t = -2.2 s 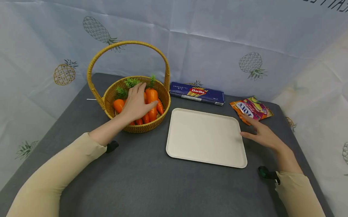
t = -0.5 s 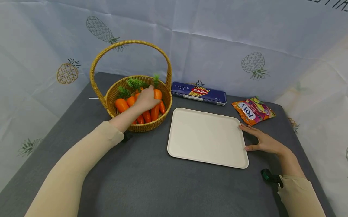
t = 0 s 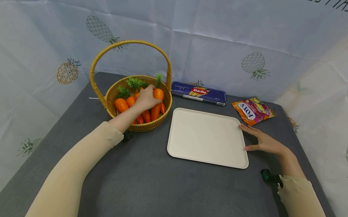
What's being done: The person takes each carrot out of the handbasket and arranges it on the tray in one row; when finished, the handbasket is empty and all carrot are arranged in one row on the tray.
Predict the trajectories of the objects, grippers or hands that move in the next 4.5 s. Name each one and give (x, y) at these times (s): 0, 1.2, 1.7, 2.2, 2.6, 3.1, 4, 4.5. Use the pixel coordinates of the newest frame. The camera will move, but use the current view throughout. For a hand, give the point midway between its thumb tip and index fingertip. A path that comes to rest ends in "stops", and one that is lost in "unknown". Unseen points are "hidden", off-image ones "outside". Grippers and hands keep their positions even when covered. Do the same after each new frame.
orange carrot with green top: (157, 105) (164, 101) (183, 112) (198, 119) (215, 123) (227, 130) (233, 140) (236, 140)
left hand: (157, 93) (163, 87) (185, 98) (201, 105) (217, 110) (229, 119) (235, 127) (234, 129)

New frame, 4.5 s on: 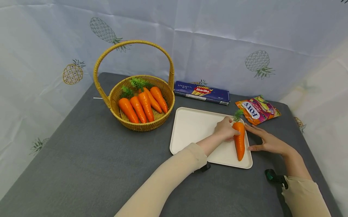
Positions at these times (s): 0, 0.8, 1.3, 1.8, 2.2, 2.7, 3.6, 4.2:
left hand: (238, 128) (235, 126) (235, 116) (220, 97) (200, 85) (171, 75) (139, 74) (139, 84)

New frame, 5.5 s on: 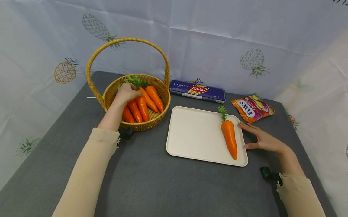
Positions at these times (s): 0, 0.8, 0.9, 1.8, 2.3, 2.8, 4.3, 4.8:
orange carrot with green top: (142, 105) (145, 101) (145, 101) (154, 94) (169, 101) (190, 110) (212, 130) (217, 135)
left hand: (138, 91) (138, 85) (138, 84) (145, 75) (163, 82) (186, 91) (212, 112) (217, 119)

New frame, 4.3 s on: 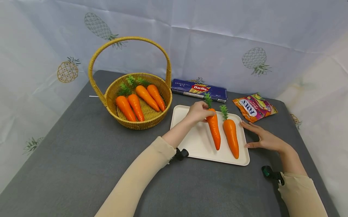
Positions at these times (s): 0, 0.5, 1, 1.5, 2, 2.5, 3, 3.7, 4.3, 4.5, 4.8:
orange carrot with green top: (214, 128) (219, 134) (222, 138) (225, 140) (225, 139) (222, 140) (217, 139) stops
left hand: (213, 111) (218, 117) (223, 123) (223, 125) (223, 125) (222, 122) (220, 109) (208, 92) (176, 80) (166, 76) (153, 72)

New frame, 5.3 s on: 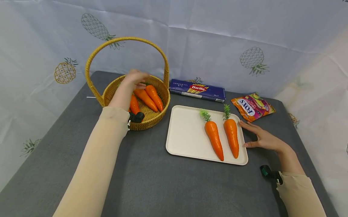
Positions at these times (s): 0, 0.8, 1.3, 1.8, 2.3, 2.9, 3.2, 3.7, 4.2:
orange carrot with green top: (154, 96) (154, 96) (154, 96) (155, 97) (155, 97) (155, 96) (156, 90) (161, 86) (174, 94)
left hand: (146, 74) (149, 78) (152, 85) (153, 86) (153, 86) (152, 84) (151, 78) (156, 73) (171, 78)

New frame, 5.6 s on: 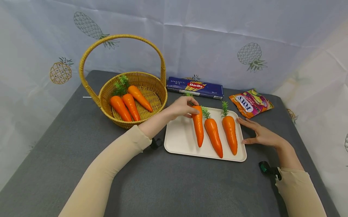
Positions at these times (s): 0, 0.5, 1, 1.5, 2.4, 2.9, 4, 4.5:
orange carrot with green top: (214, 136) (214, 136) (218, 136) (219, 137) (223, 137) stops
orange carrot with green top: (198, 125) (202, 131) (207, 135) (210, 135) stops
left hand: (200, 110) (203, 116) (205, 121) (208, 121) (213, 123) (213, 123) (209, 116) (207, 103)

